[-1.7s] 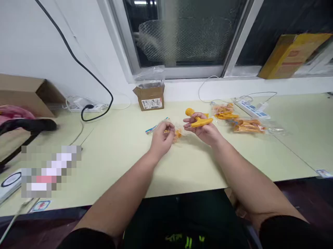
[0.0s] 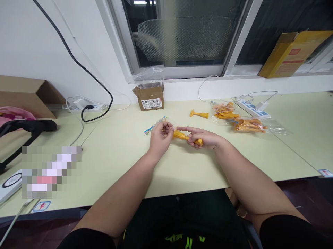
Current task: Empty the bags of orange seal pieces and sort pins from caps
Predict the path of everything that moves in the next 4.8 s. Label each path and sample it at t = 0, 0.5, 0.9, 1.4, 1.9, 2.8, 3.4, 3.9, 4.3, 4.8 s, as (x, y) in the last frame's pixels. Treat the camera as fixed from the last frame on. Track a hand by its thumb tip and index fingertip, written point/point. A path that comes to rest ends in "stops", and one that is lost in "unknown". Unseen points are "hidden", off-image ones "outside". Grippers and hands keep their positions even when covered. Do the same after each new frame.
orange plastic seal piece: (180, 136) (179, 136) (177, 126) hidden hidden hidden hidden hidden hidden hidden
orange plastic seal piece: (197, 142) (188, 145) (182, 143) (182, 141) (183, 133) (178, 129) (179, 131) (180, 131) (180, 131) hidden
left hand: (173, 129)/(171, 127) (175, 131)/(177, 129) (180, 136)/(182, 135) (180, 136)/(181, 136) (178, 135)/(180, 135) (177, 133)/(178, 133) (177, 133)/(177, 133) (177, 133)/(177, 133) (177, 133)/(177, 133) (179, 137)/(178, 133)
right hand: (191, 142)/(177, 129) (181, 144)/(172, 129) (176, 136)/(176, 127) (177, 137)/(178, 131) (179, 137)/(177, 130) (188, 129)/(184, 127) (185, 136)/(185, 128) (185, 137)/(185, 128) unknown

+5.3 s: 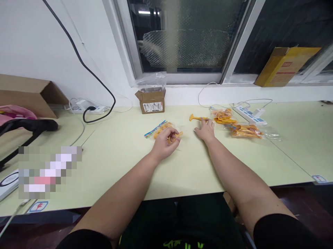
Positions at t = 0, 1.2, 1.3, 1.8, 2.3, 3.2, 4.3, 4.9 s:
clear bag of orange seals with blue header: (165, 132) (164, 132) (164, 133) (164, 132) (165, 132) (161, 139) (167, 138) (175, 143)
orange plastic seal piece: (199, 118) (200, 126) (201, 125) (199, 120) (185, 138) hidden hidden hidden
orange plastic seal piece: hidden (214, 119) (214, 117) (213, 132) (200, 153) hidden hidden hidden
left hand: (178, 138)/(178, 135) (177, 138)/(175, 136) (176, 138)/(175, 137) (175, 135)/(173, 139) (177, 136)/(175, 140) (185, 145)/(184, 146) (169, 128)/(165, 126) (180, 139)/(172, 124)
right hand: (195, 127)/(201, 118) (204, 118)/(206, 120) (205, 117)/(206, 118) (213, 130)/(213, 128) (196, 148)/(191, 145) unknown

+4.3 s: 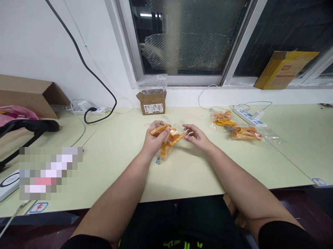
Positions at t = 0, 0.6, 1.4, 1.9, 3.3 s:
clear bag of orange seals with blue header: (168, 140) (176, 145) (178, 138) (180, 138) (193, 133)
left hand: (170, 131)/(166, 128) (181, 141)/(173, 126) (184, 145)/(182, 133) (184, 149)/(185, 136) (179, 149)/(180, 141)
right hand: (185, 136)/(182, 128) (187, 130)/(186, 135) (183, 139)/(183, 128) (182, 143)/(181, 135) (193, 128)/(197, 126)

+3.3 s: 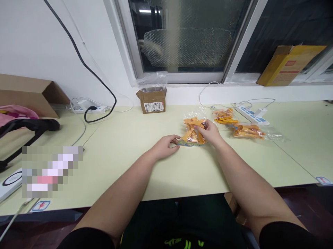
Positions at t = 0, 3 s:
clear bag of orange seals with blue header: (194, 131) (215, 127)
right hand: (194, 127)/(198, 124) (222, 155)/(225, 145)

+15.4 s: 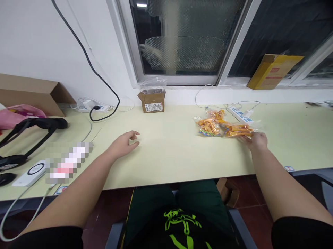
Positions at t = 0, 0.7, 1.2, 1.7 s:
second clear bag of orange seals: (239, 130) (174, 122) (167, 124) (171, 122)
left hand: (139, 143)/(138, 136) (167, 120)/(171, 121) (164, 115)/(162, 119) unknown
right hand: (252, 134)/(257, 132) (185, 121)/(190, 124) (184, 123)/(187, 122) (178, 129)/(183, 121)

